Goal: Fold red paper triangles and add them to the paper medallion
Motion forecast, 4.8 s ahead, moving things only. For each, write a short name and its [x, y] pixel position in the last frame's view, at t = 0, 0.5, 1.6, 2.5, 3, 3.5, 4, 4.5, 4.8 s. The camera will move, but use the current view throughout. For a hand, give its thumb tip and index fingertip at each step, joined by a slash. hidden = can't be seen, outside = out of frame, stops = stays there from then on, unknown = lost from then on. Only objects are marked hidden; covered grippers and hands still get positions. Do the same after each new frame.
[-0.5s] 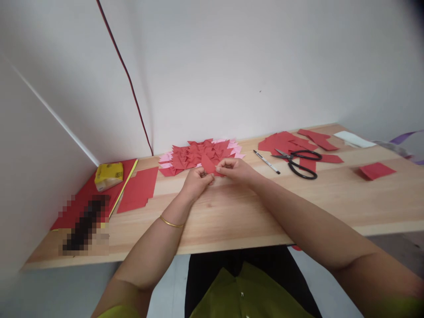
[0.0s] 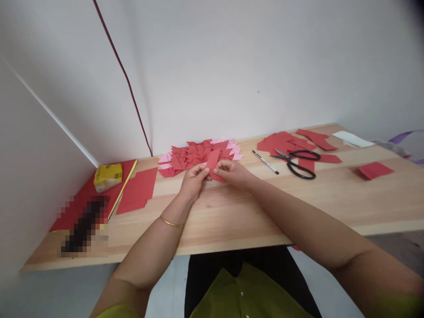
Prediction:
folded red paper piece: [215, 165] [215, 165] [214, 169] [211, 178] [212, 175] [214, 173] [216, 175] stops
right hand: [214, 172]/[219, 174] [214, 171]/[221, 173] [213, 174]/[215, 173] [213, 176]/[211, 173] [217, 174]/[213, 165] [214, 166]/[213, 171] [213, 167]/[217, 172] stops

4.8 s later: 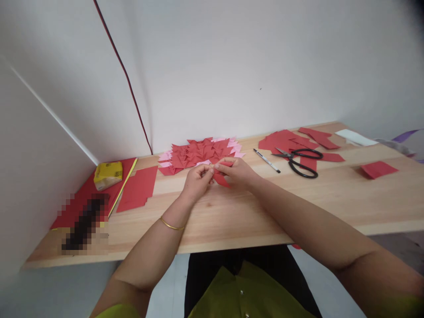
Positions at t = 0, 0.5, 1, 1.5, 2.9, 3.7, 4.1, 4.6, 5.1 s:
folded red paper piece: [220, 175] [219, 174] [219, 174] [213, 161] [215, 165] stops
left hand: [216, 169]/[215, 175] [215, 169]/[215, 173] [215, 169]/[213, 171] [212, 168]/[208, 168] [217, 172]/[209, 174] [218, 172]/[209, 175] [218, 172]/[211, 176] [213, 167]/[211, 173] [218, 173]/[213, 178]

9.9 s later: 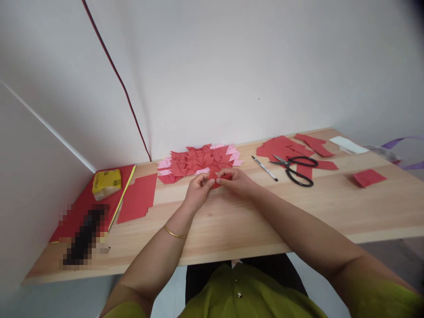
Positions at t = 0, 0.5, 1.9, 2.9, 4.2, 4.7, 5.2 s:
left hand: [217, 180]/[215, 180] [217, 182]/[215, 185] [217, 182]/[214, 186] [219, 183]/[216, 185] [213, 179]/[213, 176] [211, 176]/[212, 179] [204, 173]/[209, 176]
right hand: [217, 181]/[219, 182] [218, 178]/[220, 180] [219, 173]/[221, 181] [217, 181]/[218, 182] [216, 183]/[220, 185] stops

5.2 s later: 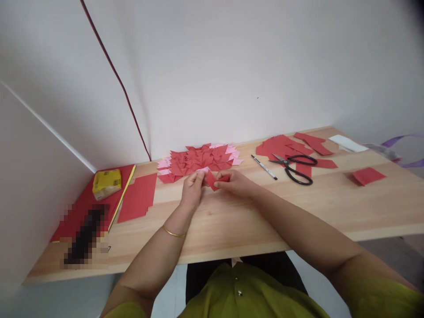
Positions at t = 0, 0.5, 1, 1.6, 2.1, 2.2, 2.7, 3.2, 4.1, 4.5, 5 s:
folded red paper piece: [212, 179] [215, 173] [214, 173] [212, 173] [214, 174] [215, 174] [215, 173] [215, 174] [216, 177] [214, 171] [214, 172]
left hand: [203, 172]/[208, 176] [216, 180]/[213, 185] [216, 180]/[214, 183] [215, 178]/[215, 183] [217, 182]/[215, 186] [216, 181]/[215, 187] [218, 182]/[214, 189] [218, 182]/[217, 184] [214, 182]/[216, 181] [211, 179]/[207, 172] [215, 179]/[212, 180]
right hand: [216, 184]/[218, 186] [217, 172]/[222, 181] [217, 173]/[220, 181] [217, 177]/[219, 175] [216, 180]/[217, 180] [216, 180]/[217, 181] [218, 176]/[221, 178] [218, 178]/[220, 180] [218, 183]/[216, 184] [221, 173]/[219, 163] [216, 178]/[216, 177]

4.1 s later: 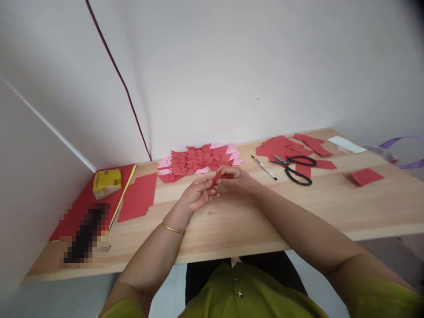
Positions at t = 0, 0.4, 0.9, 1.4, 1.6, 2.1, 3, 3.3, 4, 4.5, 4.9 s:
left hand: [215, 182]/[216, 180] [212, 179]/[207, 172] [216, 179]/[213, 180] [217, 180]/[214, 186] [217, 181]/[214, 186] [214, 179]/[210, 184] [216, 183]/[216, 183] [217, 185]/[215, 187] [219, 187]/[216, 188] [218, 186]/[217, 183] [217, 192]/[219, 187]
right hand: [219, 183]/[217, 183] [221, 173]/[220, 163] [216, 178]/[216, 177] [217, 179]/[219, 180] [217, 178]/[218, 180] [218, 174]/[217, 166] [220, 184]/[218, 183] [221, 186]/[220, 186] [222, 188]/[221, 188] [221, 185]/[220, 183] [222, 191]/[220, 188]

